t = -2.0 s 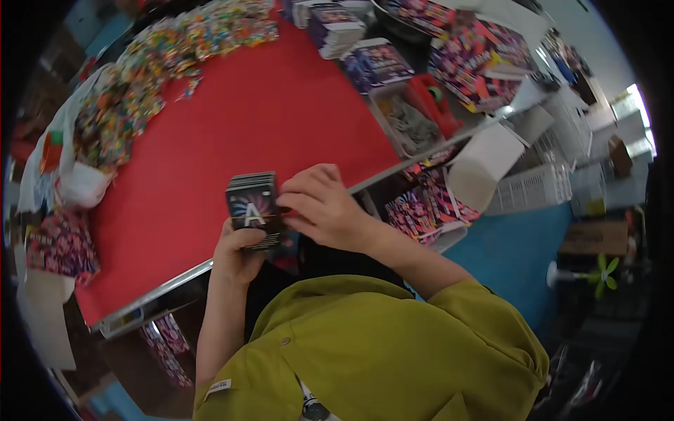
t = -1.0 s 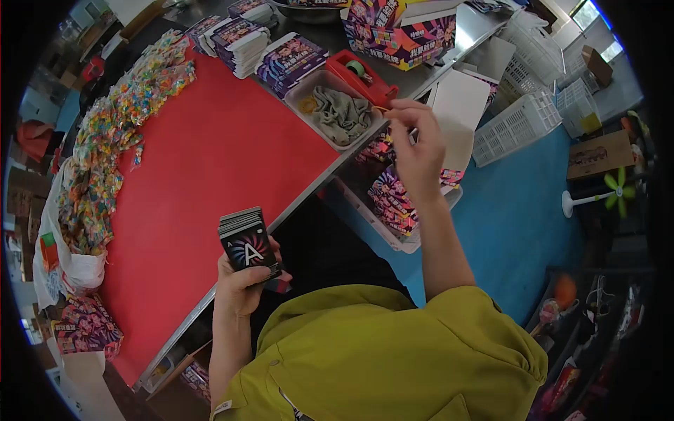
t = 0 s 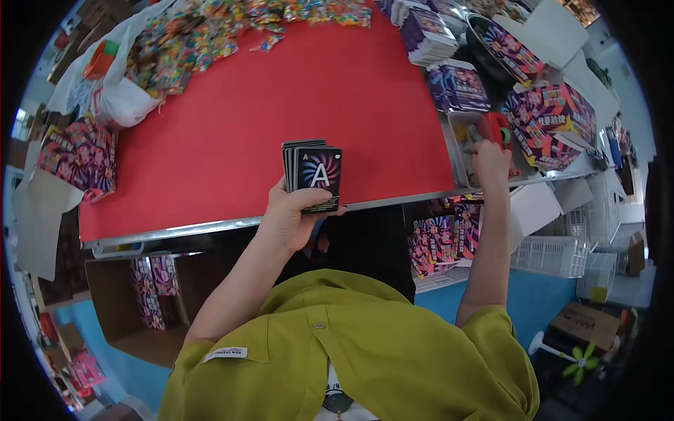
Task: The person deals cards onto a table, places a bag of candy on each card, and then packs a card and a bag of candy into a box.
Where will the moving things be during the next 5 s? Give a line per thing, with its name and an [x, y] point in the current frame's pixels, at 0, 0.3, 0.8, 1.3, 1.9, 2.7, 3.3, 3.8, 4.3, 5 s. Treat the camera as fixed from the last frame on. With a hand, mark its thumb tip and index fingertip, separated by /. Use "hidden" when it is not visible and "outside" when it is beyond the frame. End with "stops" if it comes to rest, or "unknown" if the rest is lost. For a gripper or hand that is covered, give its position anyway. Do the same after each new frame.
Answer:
deck of black cards: [314, 177] [316, 175] [306, 183] [300, 183] [316, 187] [301, 184] [300, 186] stops
left hand: [323, 190]/[316, 171] [326, 188]/[320, 172] [316, 200]/[312, 170] [309, 198]/[308, 178] [325, 206]/[320, 172] [316, 202]/[306, 167] stops
right hand: [477, 152]/[475, 152] [447, 132]/[450, 138] [341, 171]/[336, 158] [452, 144]/[463, 130] [345, 168]/[344, 170] [345, 175]/[347, 161] [341, 190]/[347, 160] [342, 194]/[348, 158] [341, 174]/[343, 167] [347, 190]/[340, 179]

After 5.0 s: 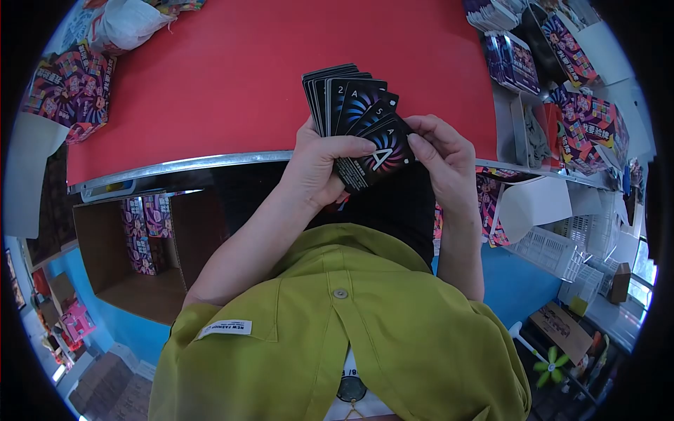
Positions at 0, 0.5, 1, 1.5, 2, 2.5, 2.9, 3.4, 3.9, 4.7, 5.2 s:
deck of black cards: [353, 124] [345, 96] [368, 113] [367, 124] [354, 119] [353, 118] [329, 99] [343, 106] [342, 112] [330, 110] [324, 107]
small stack of black cards: hidden [393, 140] [482, 133] stops
small stack of black cards: hidden hidden hidden hidden hidden hidden [367, 141] [469, 78] stops
left hand: [372, 149]/[364, 108] [365, 118]/[355, 94] [382, 133]/[373, 101] [385, 149]/[379, 108] [373, 144]/[362, 99] [374, 141]/[363, 98] [359, 124]/[349, 91] [359, 131]/[346, 91] [358, 133]/[349, 95] [353, 131]/[339, 91] [347, 124]/[332, 88]
right hand: [413, 136]/[405, 121] [420, 140]/[418, 128] [502, 136]/[510, 136] [413, 110]/[410, 108] [415, 122]/[413, 123] [410, 114]/[408, 111] [396, 128]/[394, 120] [484, 81]/[495, 80] [380, 90]/[372, 82] [381, 98]/[383, 72] [380, 100]/[380, 84]

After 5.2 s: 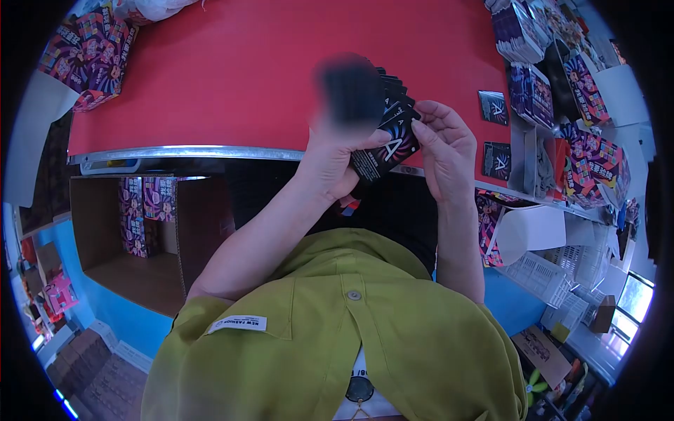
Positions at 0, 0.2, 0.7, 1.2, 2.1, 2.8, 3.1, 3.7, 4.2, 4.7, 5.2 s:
deck of black cards: [364, 116] [353, 98] [347, 101] [361, 108] [332, 94] [369, 113] [377, 118] [354, 110] [294, 89] [335, 108] [365, 125]
small stack of black cards: hidden [384, 140] [479, 64] stops
small stack of black cards: hidden hidden hidden hidden [366, 126] [453, 144] stops
small stack of black cards: hidden hidden hidden hidden hidden hidden hidden [382, 136] [398, 112] [387, 134] [391, 142]
left hand: [388, 138]/[375, 98] [381, 124]/[368, 90] [369, 116]/[354, 81] [379, 131]/[367, 92] [363, 124]/[349, 85] [384, 137]/[372, 100] [394, 152]/[389, 113] [381, 147]/[367, 103] [324, 92]/[310, 76] [355, 123]/[349, 97] [380, 149]/[376, 119]
right hand: [419, 119]/[420, 102] [412, 121]/[417, 108] [500, 65]/[504, 63] [388, 77]/[386, 87] [391, 89]/[390, 76] [463, 126]/[468, 113] [418, 103]/[411, 106] [408, 109]/[401, 96] [422, 102]/[416, 91] [411, 114]/[413, 99] [397, 101]/[393, 104]

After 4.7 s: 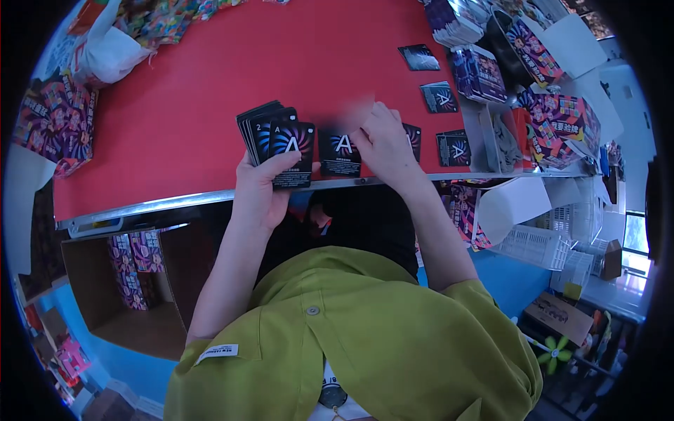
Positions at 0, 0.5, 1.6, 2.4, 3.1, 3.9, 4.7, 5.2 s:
deck of black cards: [277, 142] [306, 152] [218, 140] [242, 159] [144, 176] [192, 174] [128, 205] [168, 177]
small stack of black cards: [339, 151] [296, 160] stops
small stack of black cards: hidden hidden hidden hidden [223, 146] hidden [201, 169] [201, 169]
left hand: [297, 152]/[288, 129] [323, 170]/[315, 143] [244, 147]/[234, 131] [264, 175]/[250, 146] [159, 168]/[149, 161] [214, 187]/[197, 161] [138, 202]/[137, 193] [189, 185]/[175, 163]
right hand: [352, 128]/[350, 114] [330, 122]/[328, 125] [287, 134]/[295, 132] [266, 130]/[265, 122] [225, 115]/[226, 114] [199, 139]/[207, 140] [161, 140]/[175, 123] [180, 146]/[188, 143]

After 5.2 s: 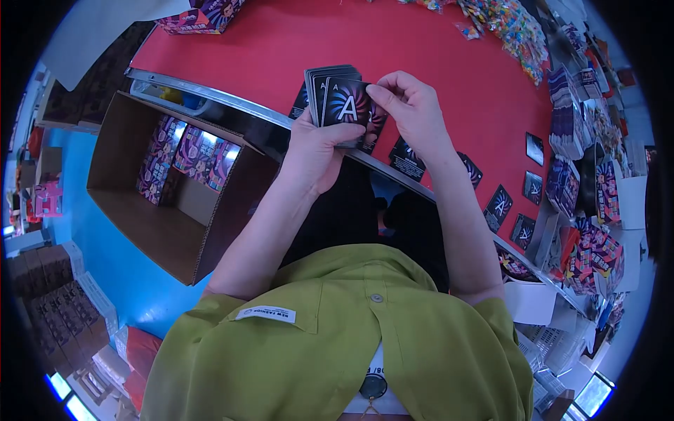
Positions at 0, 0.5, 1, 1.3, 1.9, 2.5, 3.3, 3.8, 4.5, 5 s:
deck of black cards: [337, 103] [350, 108] [357, 112] [375, 116] [397, 125] [388, 115] [438, 94] [467, 112] [460, 113] [397, 66]
small stack of black cards: hidden hidden hidden hidden hidden hidden [442, 134] [508, 160] [517, 155] [517, 155]
left hand: [364, 125]/[353, 97] [372, 137]/[361, 97] [383, 140]/[373, 101] [399, 145]/[389, 104] [416, 153]/[410, 115] unknown
right hand: [370, 89]/[373, 91] [388, 91]/[381, 80] [399, 105]/[399, 90] [419, 117]/[419, 101] [433, 119]/[428, 117] [434, 125]/[430, 120] [468, 130]/[464, 119] [522, 158]/[521, 154] [517, 139]/[520, 134] [473, 104]/[472, 98]

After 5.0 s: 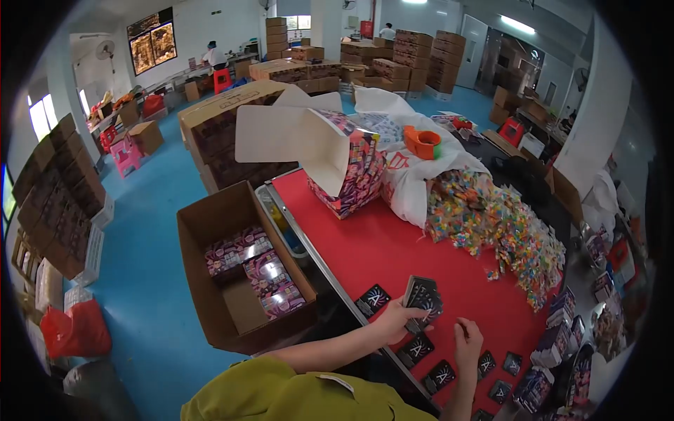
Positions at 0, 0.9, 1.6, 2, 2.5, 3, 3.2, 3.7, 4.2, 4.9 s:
deck of black cards: [422, 301] [437, 329] [435, 326] [436, 325] [424, 316] [431, 327] [430, 325] [412, 307] [412, 312] [416, 320]
small stack of black cards: hidden hidden [433, 346] [434, 346] [452, 346] [465, 343] stops
left hand: [430, 314]/[435, 299] [437, 341]/[446, 327] [437, 343]/[443, 331] [437, 345]/[444, 331] [430, 320]/[433, 319] [436, 331]/[437, 330] [434, 331]/[435, 328] [415, 314]/[420, 308] [415, 319]/[421, 313] [420, 326]/[423, 322]
right hand: [460, 329]/[462, 325] [463, 330]/[458, 325] [452, 337]/[450, 335] [453, 340]/[452, 334] [469, 346]/[470, 343] [477, 341]/[482, 335] [468, 331]/[473, 325] [430, 310]/[431, 306] [430, 310]/[429, 307] [515, 284]/[535, 279]

